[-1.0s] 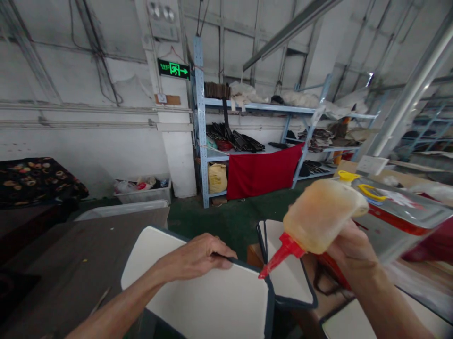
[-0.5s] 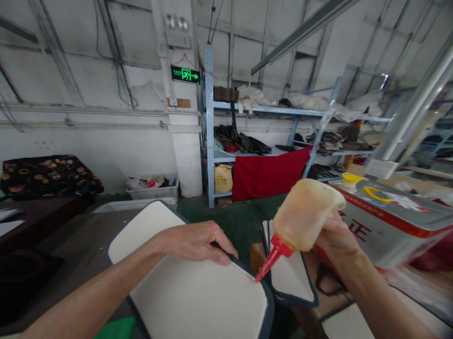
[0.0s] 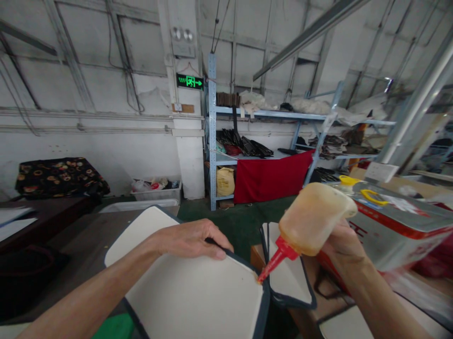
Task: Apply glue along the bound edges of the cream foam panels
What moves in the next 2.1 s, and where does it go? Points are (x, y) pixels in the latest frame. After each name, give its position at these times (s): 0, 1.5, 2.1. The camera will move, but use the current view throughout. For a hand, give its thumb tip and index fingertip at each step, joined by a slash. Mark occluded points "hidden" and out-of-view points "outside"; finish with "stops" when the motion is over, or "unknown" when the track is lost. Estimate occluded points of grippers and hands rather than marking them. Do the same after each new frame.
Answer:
glue squeeze bottle with red nozzle: (311, 221) (310, 232) (311, 230)
cream foam panel with dark binding: (185, 282) (180, 282) (184, 269)
left hand: (228, 259)/(234, 266) (211, 226)/(204, 233) (205, 217)/(198, 223)
right hand: (314, 223)/(318, 207) (307, 237)/(318, 227) (309, 234)/(317, 218)

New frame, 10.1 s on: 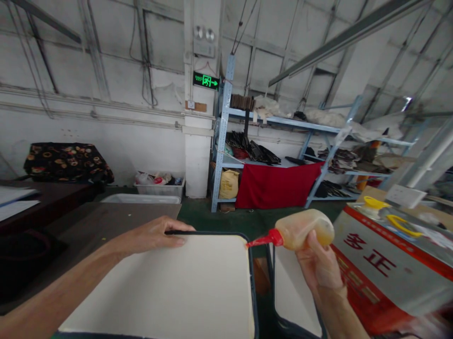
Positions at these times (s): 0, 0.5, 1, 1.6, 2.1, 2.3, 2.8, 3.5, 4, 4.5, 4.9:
glue squeeze bottle with red nozzle: (301, 230) (304, 245) (305, 253) (316, 254) (327, 261) (323, 258) (309, 250) (294, 243) (281, 244) (281, 250) (284, 255)
cream foam panel with dark binding: (170, 285) (165, 292) (163, 290) (162, 279) (186, 268) (193, 267) (198, 268) (194, 271) (194, 273) (194, 273) (197, 269)
left hand: (185, 244)/(197, 233) (182, 242)/(194, 233) (179, 244)/(195, 234) (179, 234)/(192, 226) (186, 236)/(196, 228) (190, 239)/(198, 234) (191, 239)/(196, 237) (191, 236)/(191, 234) (192, 232)/(189, 231) (193, 230)/(189, 230) (195, 226)/(190, 228)
right hand: (309, 228)/(306, 223) (314, 246)/(310, 237) (314, 254)/(312, 243) (324, 259)/(323, 247) (327, 266)/(335, 254) (327, 264)/(337, 253) (311, 255)/(322, 246) (297, 244)/(300, 236) (288, 244)/(285, 238) (286, 248)/(286, 243) (290, 256)/(289, 249)

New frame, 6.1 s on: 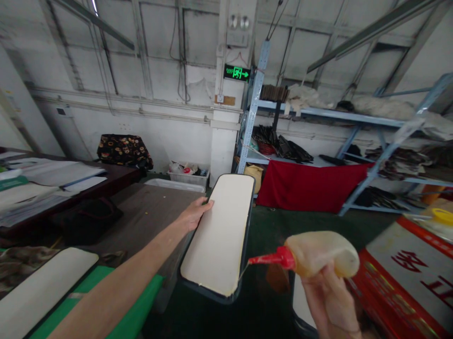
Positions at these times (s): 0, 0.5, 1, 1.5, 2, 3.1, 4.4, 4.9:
glue squeeze bottle with red nozzle: (317, 255) (308, 210) (295, 253) (320, 235) (306, 256) (212, 225) hidden hidden
cream foam panel with dark binding: (222, 231) (231, 243) (233, 240) (245, 252) (233, 266) (156, 263) (78, 335) (69, 333)
left hand: (219, 202)/(213, 204) (231, 205)/(227, 205) (236, 214)/(234, 202) (249, 231)/(245, 211) (234, 247)/(231, 223) (139, 244)/(152, 220) (80, 298)/(83, 291) (54, 318)/(67, 299)
right hand: (323, 256)/(318, 245) (313, 214)/(322, 207) (301, 261)/(308, 245) (323, 240)/(329, 228) (315, 262)/(309, 250) (215, 224)/(226, 213) unknown

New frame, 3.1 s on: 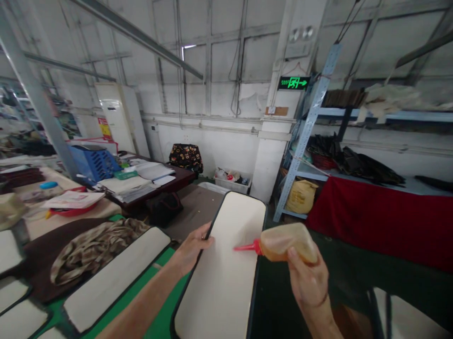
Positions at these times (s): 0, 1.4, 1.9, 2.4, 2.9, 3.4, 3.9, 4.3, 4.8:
glue squeeze bottle with red nozzle: (285, 243) hidden hidden hidden (316, 287) outside outside outside (386, 337)
cream foam panel with dark binding: (226, 264) (160, 299) (154, 295) (197, 250) stops
left hand: (220, 243)/(225, 223) (162, 269)/(163, 265) (146, 278)/(153, 267) (151, 281)/(160, 268) (322, 308)/(307, 254) unknown

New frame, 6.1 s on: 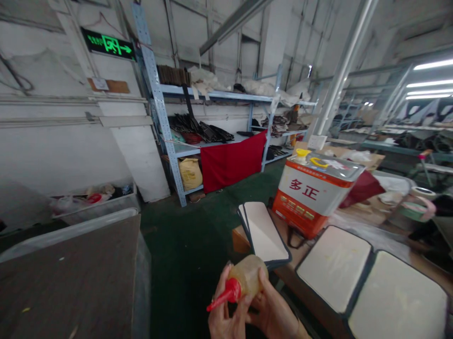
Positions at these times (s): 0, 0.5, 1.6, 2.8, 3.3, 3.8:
glue squeeze bottle with red nozzle: (245, 279) (282, 268) (322, 223) (321, 213) (299, 224) (274, 246)
cream foam panel with dark binding: (264, 232) (264, 232) (264, 232) (260, 230) (262, 252) (268, 289)
left hand: (241, 288)/(228, 269) (278, 276)/(255, 248) (273, 263)/(262, 255) (252, 224)/(243, 217) unknown
right hand: (258, 268)/(238, 275) (293, 264)/(277, 264) (325, 217)/(317, 218) (332, 209)/(321, 209) (310, 216)/(294, 217) (290, 234)/(277, 235)

